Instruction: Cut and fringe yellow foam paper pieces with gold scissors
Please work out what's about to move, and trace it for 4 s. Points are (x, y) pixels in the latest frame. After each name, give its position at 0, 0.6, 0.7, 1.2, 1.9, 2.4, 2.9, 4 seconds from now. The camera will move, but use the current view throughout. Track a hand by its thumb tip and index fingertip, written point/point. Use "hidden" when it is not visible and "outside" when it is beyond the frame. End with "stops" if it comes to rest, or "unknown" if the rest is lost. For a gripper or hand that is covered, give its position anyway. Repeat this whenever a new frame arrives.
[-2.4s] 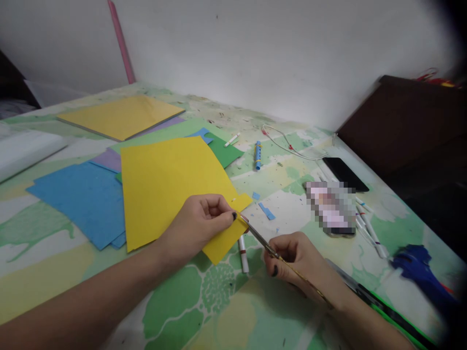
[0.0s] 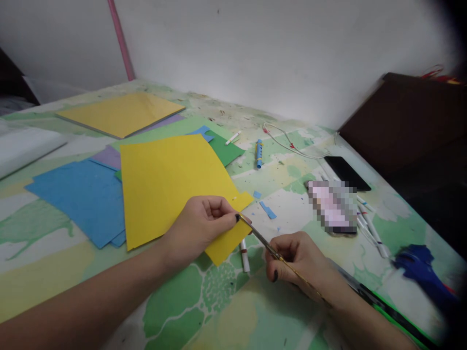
right hand: (256, 276)/(276, 277) (256, 276)/(274, 277) (256, 276)/(274, 277) (269, 269)/(280, 276) (264, 274)/(280, 276) (259, 275)/(277, 275) stops

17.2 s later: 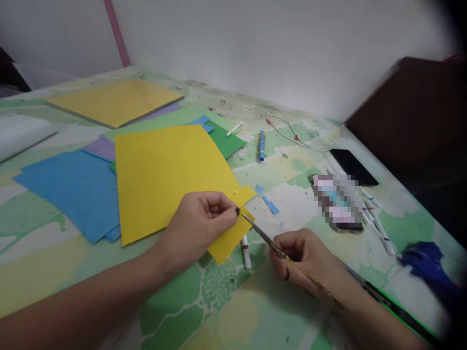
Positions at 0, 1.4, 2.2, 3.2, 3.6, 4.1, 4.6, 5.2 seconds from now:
small yellow foam piece: (230, 237) (231, 237) (230, 236) (231, 236) (235, 231) (236, 227) (234, 218) (234, 218)
left hand: (241, 213)/(235, 221) (240, 214)/(236, 222) (240, 214)/(235, 223) (240, 214)/(236, 222) (251, 213)/(247, 218) (253, 212)/(245, 218) (248, 207)/(242, 210) (249, 204)/(241, 211)
right hand: (263, 278)/(286, 277) (260, 275)/(284, 277) (257, 276)/(279, 280) (257, 276)/(283, 278) (264, 271)/(284, 273) (266, 264)/(288, 268) (278, 264)/(290, 271) (273, 271)/(284, 277)

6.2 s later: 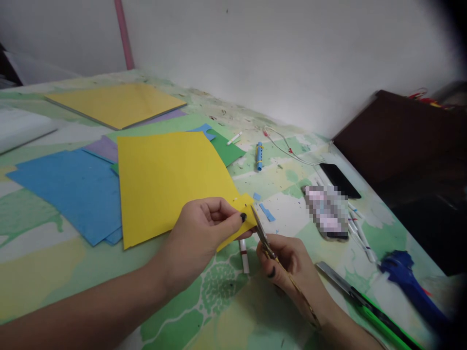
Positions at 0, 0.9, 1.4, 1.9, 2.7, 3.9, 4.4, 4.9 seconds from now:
right hand: (259, 263)/(274, 272) (255, 259)/(270, 270) (249, 265)/(268, 272) (248, 265)/(266, 271) (246, 264)/(267, 271) (261, 262)/(268, 274) (253, 264)/(268, 275) (250, 264)/(269, 272)

